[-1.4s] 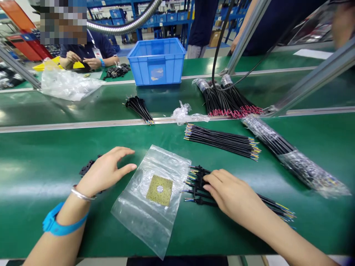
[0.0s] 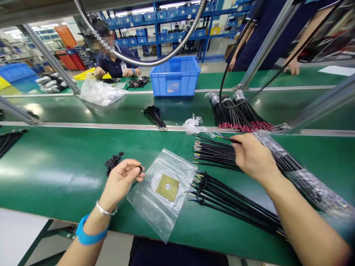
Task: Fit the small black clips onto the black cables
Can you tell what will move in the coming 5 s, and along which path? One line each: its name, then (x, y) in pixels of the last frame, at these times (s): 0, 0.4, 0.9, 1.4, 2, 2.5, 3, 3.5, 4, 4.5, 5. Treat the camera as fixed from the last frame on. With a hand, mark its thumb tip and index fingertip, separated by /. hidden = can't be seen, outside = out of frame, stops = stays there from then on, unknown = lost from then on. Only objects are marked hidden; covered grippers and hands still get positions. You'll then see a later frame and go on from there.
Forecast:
black cable with coloured wire ends: hidden (242, 188) (246, 195) (222, 196) (228, 198) (224, 202) (224, 210) (223, 216) (232, 212) (246, 195) hidden
black cable with coloured wire ends: hidden (243, 198) (250, 208) (236, 203) (241, 205) (236, 211) (233, 221) (230, 224) (237, 221) (254, 195) (260, 192)
small black clip: (140, 169) (165, 185) (178, 186) (179, 190) (180, 193) (180, 197) (193, 208) (201, 219) (205, 211) (206, 179) hidden
left hand: (138, 167)/(137, 165) (166, 188)/(167, 182) (179, 191)/(177, 197) (176, 187)/(174, 195) (181, 199)/(176, 198) (185, 206)/(176, 203) (201, 220)/(192, 205) (208, 224)/(206, 213) (198, 215)/(199, 199) (146, 179)/(142, 167) (133, 172)/(132, 170)

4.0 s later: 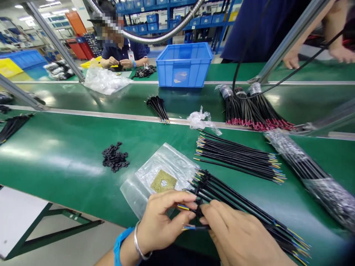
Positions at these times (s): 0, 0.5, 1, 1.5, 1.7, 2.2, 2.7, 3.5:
black cable with coloured wire ends: (230, 218) (250, 200) hidden hidden hidden hidden hidden hidden
black cable with coloured wire ends: (236, 229) (260, 201) (267, 198) (241, 197) (240, 197) (233, 208) (236, 208) (234, 223)
small black clip: (199, 213) (206, 177) hidden hidden hidden hidden hidden hidden
small black clip: hidden hidden (126, 158) (158, 180) (168, 182) (173, 190) (177, 191) (191, 215)
left hand: (190, 215)/(194, 199) (140, 171)/(138, 158) (128, 162)/(128, 160) (158, 181)/(161, 175) (165, 185)/(167, 184) (170, 187)/(169, 193) (175, 190)/(172, 195) (200, 231)/(191, 215)
right hand: (219, 221)/(206, 228) (221, 182)/(224, 190) (219, 174)/(220, 177) (221, 182)/(220, 183) (218, 187)/(213, 186) (204, 200)/(198, 202) (206, 198)/(203, 208) (208, 215)/(201, 229)

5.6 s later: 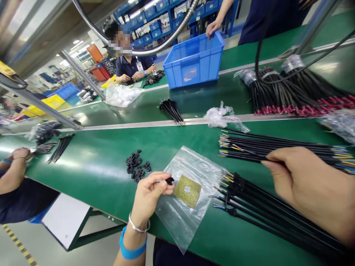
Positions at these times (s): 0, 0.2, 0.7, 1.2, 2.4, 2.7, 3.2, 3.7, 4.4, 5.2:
black cable with coloured wire ends: hidden (299, 196) (281, 221) (285, 224) (281, 240) (293, 233) (307, 217) hidden hidden hidden
small black clip: (170, 180) (192, 190) (196, 193) (203, 200) (226, 224) (231, 211) (240, 189) hidden hidden hidden
black cable with coloured wire ends: hidden hidden hidden hidden hidden hidden hidden hidden (285, 170) (301, 198)
small black clip: hidden hidden hidden hidden hidden hidden hidden (140, 172) (138, 172) (197, 192)
left hand: (169, 183)/(170, 179) (188, 194)/(193, 188) (192, 192)/(189, 186) (201, 202)/(193, 192) (240, 244)/(228, 221) (233, 232)/(225, 203) (153, 175)/(150, 169) (144, 173)/(144, 167) (141, 169)/(139, 167) (195, 201)/(205, 188)

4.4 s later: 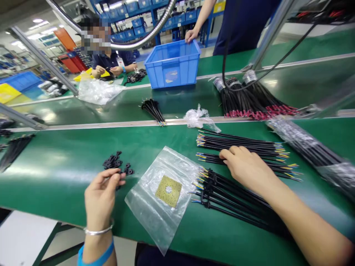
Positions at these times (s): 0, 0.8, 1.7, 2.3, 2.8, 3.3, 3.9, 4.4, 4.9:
black cable with coloured wire ends: (247, 164) (255, 187) (244, 210) (245, 214) (244, 218) (237, 224) (241, 214) (251, 219) (258, 207)
small black clip: (118, 176) (178, 190) (177, 190) (179, 196) (190, 209) (197, 223) (196, 205) (201, 207) (210, 190)
left hand: (121, 172)/(119, 170) (176, 199)/(185, 186) (175, 189)/(168, 183) (180, 205)/(177, 198) (198, 223)/(187, 204) (209, 234)/(200, 220) (192, 212)/(192, 193) (188, 208)/(191, 195) (121, 177)/(118, 171)
right hand: (230, 159)/(226, 159) (228, 186)/(218, 177) (212, 203)/(209, 210) (213, 208)/(207, 209) (215, 218)/(203, 212) (209, 219)/(208, 237) (205, 206)/(205, 218) (215, 207)/(207, 208) (223, 191)/(222, 193)

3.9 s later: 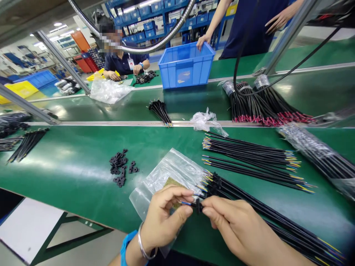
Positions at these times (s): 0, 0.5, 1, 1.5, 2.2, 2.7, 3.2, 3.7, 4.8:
black cable with coloured wire ends: (244, 218) (255, 224) (262, 214) hidden hidden hidden hidden hidden hidden
small black clip: (198, 206) (203, 208) (213, 193) hidden hidden hidden hidden hidden hidden
black cable with coloured wire ends: hidden hidden hidden (252, 173) (249, 160) (257, 207) (255, 216) (246, 213) (238, 223)
black cable with coloured wire ends: hidden hidden hidden hidden (257, 163) (262, 203) (255, 218) (246, 222) (244, 232)
small black clip: hidden hidden hidden (116, 180) (133, 170) (176, 191) (181, 196) (185, 199) (197, 218)
left hand: (194, 213)/(195, 194) (190, 208)/(194, 196) (125, 174)/(122, 168) (123, 177)/(121, 175) (135, 172)/(139, 169) (174, 196)/(177, 192) (179, 195)/(179, 201) (184, 195)/(179, 202) (208, 234)/(197, 215)
right hand: (207, 208)/(207, 220) (218, 209)/(209, 210) (226, 195)/(225, 197) (228, 168)/(225, 169) (235, 161)/(235, 157) (229, 197)/(226, 193) (225, 213)/(217, 208) (226, 217)/(209, 207) (224, 229)/(210, 224)

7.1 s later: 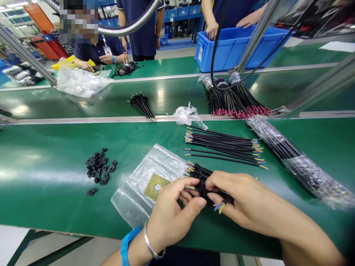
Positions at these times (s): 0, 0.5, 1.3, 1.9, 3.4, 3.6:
black cable with coloured wire ends: (241, 203) (242, 196) hidden hidden hidden hidden
black cable with coloured wire ends: (252, 198) (253, 194) (239, 193) (243, 183) (244, 194) (243, 196)
small black clip: (202, 190) (207, 183) hidden hidden hidden hidden
small black clip: hidden hidden (125, 189) (166, 187) (175, 194) (177, 197)
left hand: (199, 197)/(196, 182) (195, 194)/(191, 172) (124, 188)/(121, 183) (161, 193)/(165, 189) (173, 198)/(170, 200) (179, 208)/(173, 207)
right hand: (217, 195)/(215, 197) (221, 186)/(219, 193) (214, 187)/(209, 177) (208, 183)/(204, 181) (206, 198)/(192, 192) (204, 205)/(190, 199)

